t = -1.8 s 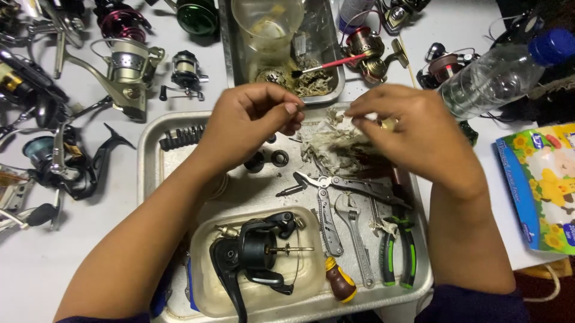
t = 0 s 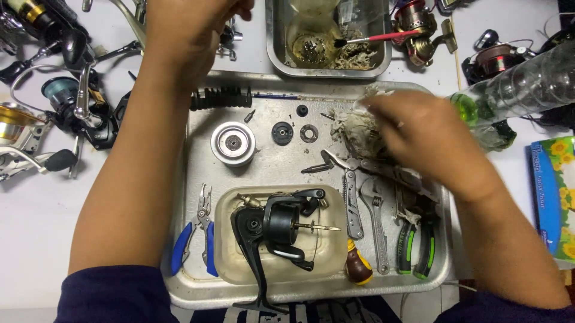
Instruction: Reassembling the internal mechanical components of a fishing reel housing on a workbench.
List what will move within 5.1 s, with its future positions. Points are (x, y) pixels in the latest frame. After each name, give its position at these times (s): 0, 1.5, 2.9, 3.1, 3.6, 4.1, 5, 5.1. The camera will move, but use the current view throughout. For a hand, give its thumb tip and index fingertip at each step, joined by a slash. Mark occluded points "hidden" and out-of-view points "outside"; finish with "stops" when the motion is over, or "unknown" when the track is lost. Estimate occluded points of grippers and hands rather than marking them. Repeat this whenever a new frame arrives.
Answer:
small metal bushing: hidden (254, 3) outside outside outside outside (293, 23) (296, 31)
black sandpaper sheet: hidden hidden (251, 11) (246, 9) outside outside hidden hidden
small black sandpaper strip: hidden hidden hidden hidden hidden hidden (343, 6) (344, 28)
crumpled stained tissue: (364, 115) (378, 110) (378, 110) (378, 110) (378, 110) (378, 110) (378, 110) hidden
left hand: outside (254, 6)/outside (266, 0)/outside outside outside outside (287, 25)/(297, 12) (292, 37)/(302, 23)
right hand: (378, 116)/(360, 104) outside outside outside outside outside (362, 22)/(355, 6) (353, 46)/(345, 30)

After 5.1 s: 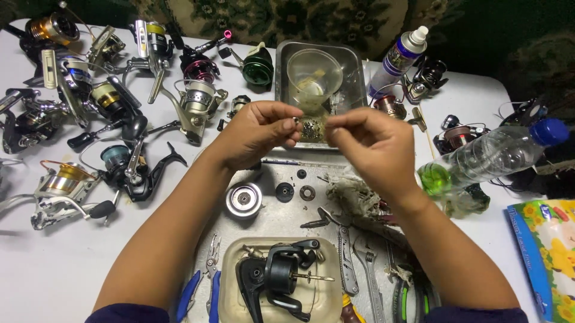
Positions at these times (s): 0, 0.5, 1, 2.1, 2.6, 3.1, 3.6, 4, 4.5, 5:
small metal bushing: (296, 119) (307, 131) (317, 136) (325, 145) (326, 133) (331, 129) (329, 127) (334, 125) stops
small black sandpaper strip: (327, 120) (326, 137) (327, 129) (315, 142) (320, 132) (326, 130) (325, 127) (328, 127) stops
left hand: (293, 123)/(300, 114) (304, 137)/(309, 126) (315, 142)/(317, 128) (315, 132)/(321, 130) (316, 133)/(319, 125) (329, 135)/(331, 124) (326, 128)/(331, 121) (326, 127)/(332, 123) stops
right hand: (334, 131)/(327, 122) (329, 140)/(328, 133) (327, 137)/(332, 130) (332, 142)/(321, 140) (329, 136)/(327, 128) (330, 129)/(332, 123) (331, 129)/(333, 124) (338, 127)/(338, 125) (336, 128)/(340, 129) (336, 129)/(341, 129)

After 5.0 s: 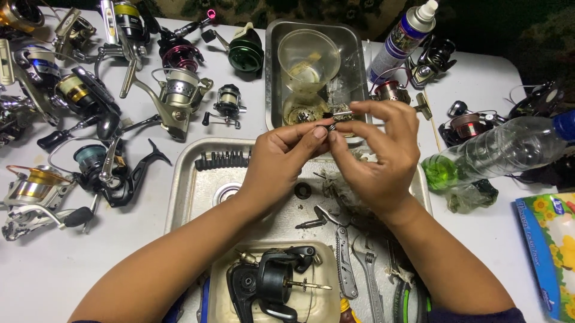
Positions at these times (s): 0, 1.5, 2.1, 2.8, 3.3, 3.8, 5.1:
small metal bushing: (332, 127) (340, 125) (349, 123) (329, 126) (331, 127) (337, 127) (329, 129)
small black sandpaper strip: (327, 128) (333, 131) (332, 126) (325, 126) (324, 120) (321, 117) (324, 130)
left hand: (324, 130)/(330, 122) (328, 138)/(335, 122) (320, 128)/(332, 120) (320, 128)/(330, 122) (315, 120)/(326, 115) (309, 119)/(317, 114) (323, 133)/(330, 125)
right hand: (333, 127)/(339, 127) (341, 129)/(347, 124) (351, 123)/(355, 119) (332, 129)/(333, 124) (333, 127)/(335, 122) (336, 132)/(337, 124) (327, 132)/(332, 131)

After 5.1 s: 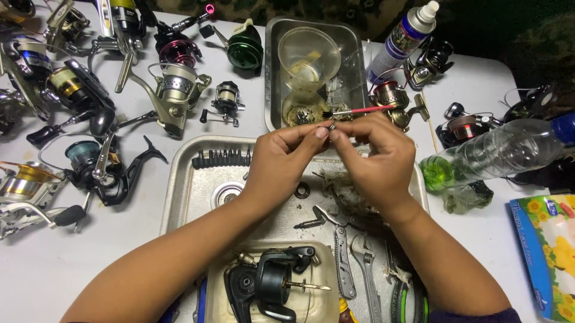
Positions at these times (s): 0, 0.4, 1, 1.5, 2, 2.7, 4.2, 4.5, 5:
small metal bushing: (332, 127) (334, 126) (337, 129) (336, 128) (337, 130) (359, 114) (300, 168) (291, 181) (291, 189)
small black sandpaper strip: (326, 129) (329, 128) (332, 130) (332, 130) (334, 132) (326, 116) (278, 104) (286, 124) (303, 153)
left hand: (326, 131)/(332, 123) (327, 132)/(335, 124) (326, 132)/(335, 124) (328, 132)/(336, 125) (330, 133)/(337, 124) (310, 120)/(321, 114) (268, 98)/(277, 95) (281, 115)/(287, 114) (301, 149)/(300, 147)
right hand: (329, 131)/(334, 130) (334, 131)/(336, 134) (336, 133)/(339, 139) (339, 134)/(340, 142) (339, 132)/(342, 140) (365, 115)/(362, 110) (303, 170)/(299, 166) (299, 185)/(289, 178) (298, 167)/(303, 156)

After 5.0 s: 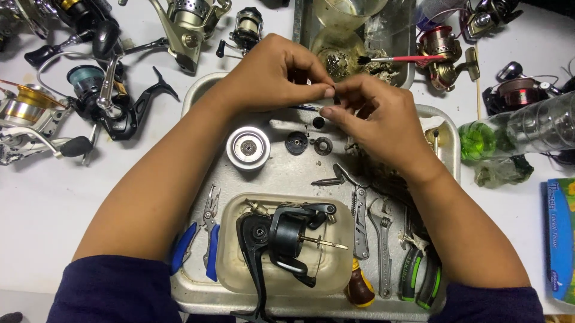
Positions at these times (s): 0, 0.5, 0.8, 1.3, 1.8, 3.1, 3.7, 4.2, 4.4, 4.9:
small black sandpaper strip: (336, 97) (331, 112) (321, 137) (323, 141) hidden (331, 146) stops
black round disc with center hole: (296, 143) (296, 143) (296, 143) (296, 143) (299, 143) (336, 86) (340, 76) (343, 68) (345, 72) (344, 82)
left hand: (333, 92)/(332, 90) (323, 58)/(334, 46) (324, 61)/(337, 54) (322, 55)/(334, 50) (321, 51)/(334, 45) (333, 100)/(343, 73) (343, 87)/(360, 50) (340, 74)/(349, 54) (339, 84)/(344, 65) (341, 93)/(343, 75)
right hand: (326, 114)/(333, 102) (330, 123)/(332, 114) (328, 150)/(322, 138) (331, 155)/(327, 147) (297, 159)/(302, 128) (341, 92)/(343, 85) (343, 90)/(337, 80) (347, 84)/(345, 70) (345, 83)/(350, 72) (347, 85)/(351, 80)

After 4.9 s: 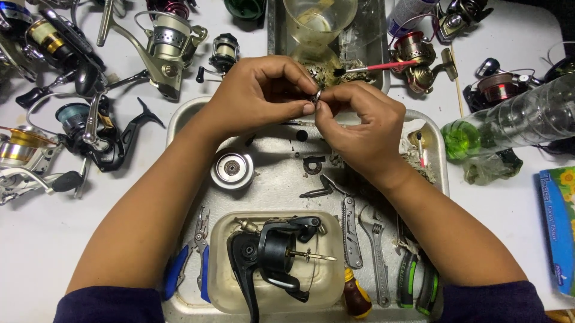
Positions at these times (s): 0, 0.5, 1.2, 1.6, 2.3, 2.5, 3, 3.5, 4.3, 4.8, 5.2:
black round disc with center hole: (316, 98) (305, 97) (292, 97) (292, 92) (292, 91) (294, 97) (304, 108) (307, 109) (308, 108) (308, 108) (304, 101)
left hand: (313, 110)/(312, 92) (296, 97)/(305, 78) (284, 83)/(295, 76) (283, 83)/(293, 75) (283, 82)/(293, 74) (287, 87)/(297, 79) (295, 107)/(304, 92) (303, 111)/(307, 93) (302, 108)/(307, 89) (302, 109)/(306, 92) (295, 98)/(304, 80)
right hand: (318, 101)/(321, 96) (321, 105)/(321, 106) (312, 132)/(314, 137) (302, 164)/(299, 164) (319, 126)/(311, 128) (318, 116)/(315, 117) (307, 116)/(309, 108) (310, 113)/(311, 110) (308, 117)/(314, 107) (308, 122)/(315, 112) (306, 119)/(319, 89)

